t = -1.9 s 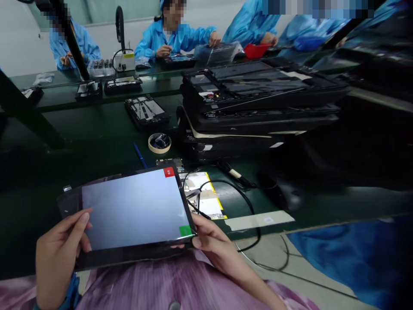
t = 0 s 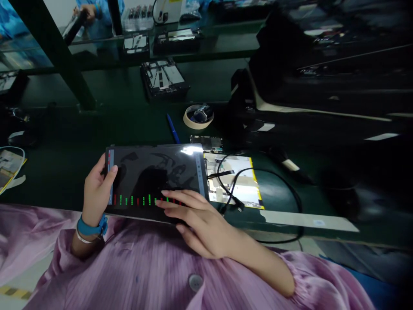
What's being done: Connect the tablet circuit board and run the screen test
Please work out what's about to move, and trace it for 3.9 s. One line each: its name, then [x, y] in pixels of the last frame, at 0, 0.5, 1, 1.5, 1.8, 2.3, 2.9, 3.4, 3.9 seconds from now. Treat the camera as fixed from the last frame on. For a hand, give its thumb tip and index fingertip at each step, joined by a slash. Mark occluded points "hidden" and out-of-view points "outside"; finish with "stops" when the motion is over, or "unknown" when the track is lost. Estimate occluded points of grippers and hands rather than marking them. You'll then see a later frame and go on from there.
tablet screen panel: [156, 177] [150, 182] [147, 177] [148, 178] [144, 177] [142, 176] [141, 179] [155, 178] [157, 179]
black computer mouse: [336, 188] [336, 188] [336, 188] [336, 188] [336, 188] [336, 188] [336, 188] [353, 187] hidden
thin black adapter cable: [218, 172] [219, 173] [223, 168] [223, 165] [268, 169] [268, 162] [269, 171] [225, 155] [225, 155]
thick black looped USB cable: [274, 174] [274, 174] [274, 174] [274, 174] [274, 174] [274, 174] [290, 176] [283, 176] [283, 176]
left hand: [118, 165]/[114, 150] [118, 163]/[108, 150] [119, 163]/[108, 150] [119, 163]/[107, 149] [120, 165]/[101, 145] [125, 164]/[98, 144] [117, 164]/[100, 148] [117, 164]/[113, 156] [111, 163]/[110, 157]
right hand: [179, 221]/[164, 215] [261, 222]/[240, 205] [268, 214]/[244, 206] [257, 206]/[236, 195] [262, 196]/[234, 189] [233, 168]/[216, 169] [298, 166]/[276, 174] [336, 179]/[353, 169] unknown

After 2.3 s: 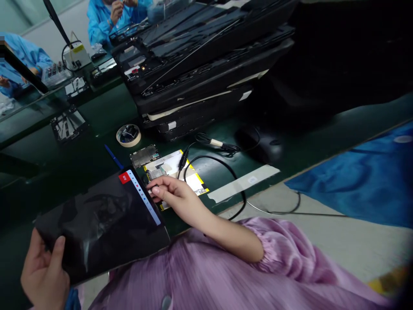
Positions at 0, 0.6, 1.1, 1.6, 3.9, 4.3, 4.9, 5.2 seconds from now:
tablet screen panel: [98, 226] [102, 226] [111, 220] [114, 219] [117, 220] [117, 221] [111, 223] [111, 224]
black computer mouse: [258, 143] [258, 143] [259, 141] hidden hidden hidden [235, 163] [235, 163]
thin black adapter cable: [182, 162] [174, 178] [130, 191] stops
thick black looped USB cable: [219, 161] [211, 158] [207, 162] stops
left hand: [67, 230]/[36, 224] [65, 231]/[47, 221] [65, 231]/[64, 221] [58, 233]/[62, 223] [56, 234]/[65, 222] [58, 234]/[65, 221] stops
right hand: [149, 189]/[148, 189] [189, 164]/[189, 171] [242, 143]/[247, 130] unknown

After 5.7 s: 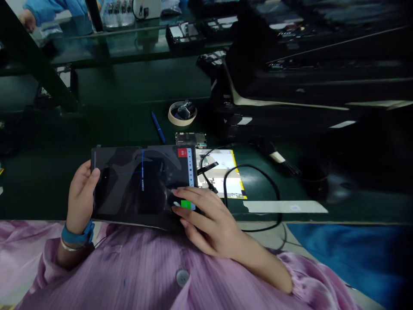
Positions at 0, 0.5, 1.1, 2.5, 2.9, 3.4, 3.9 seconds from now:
left hand: [97, 168]/[98, 159] [96, 167]/[98, 159] [87, 168]/[91, 153] [87, 176]/[81, 159] stops
right hand: [186, 216]/[175, 213] [220, 220]/[202, 203] [194, 202]/[202, 196] [194, 202]/[203, 195] [201, 195]/[200, 193] [198, 197]/[198, 192] [189, 199]/[194, 191]

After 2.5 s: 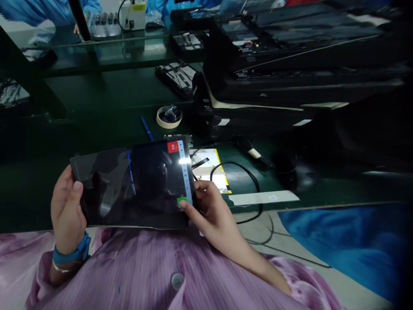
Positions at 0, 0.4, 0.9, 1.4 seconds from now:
right hand: [183, 199]/[191, 192] [189, 193]/[188, 191] [186, 194]/[186, 190] [178, 197]/[183, 189]

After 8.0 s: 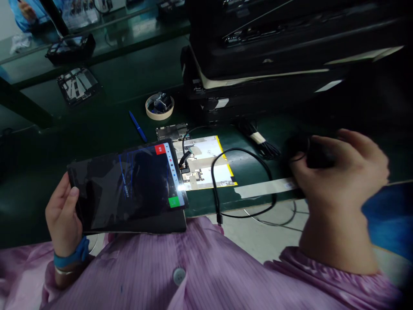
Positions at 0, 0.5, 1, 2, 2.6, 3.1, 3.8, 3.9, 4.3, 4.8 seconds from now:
black computer mouse: [310, 151] [310, 152] [306, 153] [300, 153] [298, 155] [279, 170] [279, 170] [279, 170] [279, 170] [312, 151]

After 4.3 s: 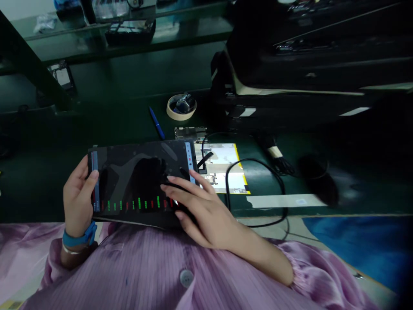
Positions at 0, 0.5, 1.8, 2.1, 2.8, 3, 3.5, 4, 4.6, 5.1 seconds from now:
black computer mouse: [318, 178] [331, 170] [334, 172] [331, 173] stops
right hand: [184, 207]/[168, 196] [310, 157]/[330, 152] [317, 166]/[333, 156] [217, 177]/[206, 171] [217, 157]/[209, 146] [216, 158]/[207, 146] [217, 158]/[208, 146] [224, 161]/[213, 146] [169, 227]/[159, 208] [180, 215]/[166, 208]

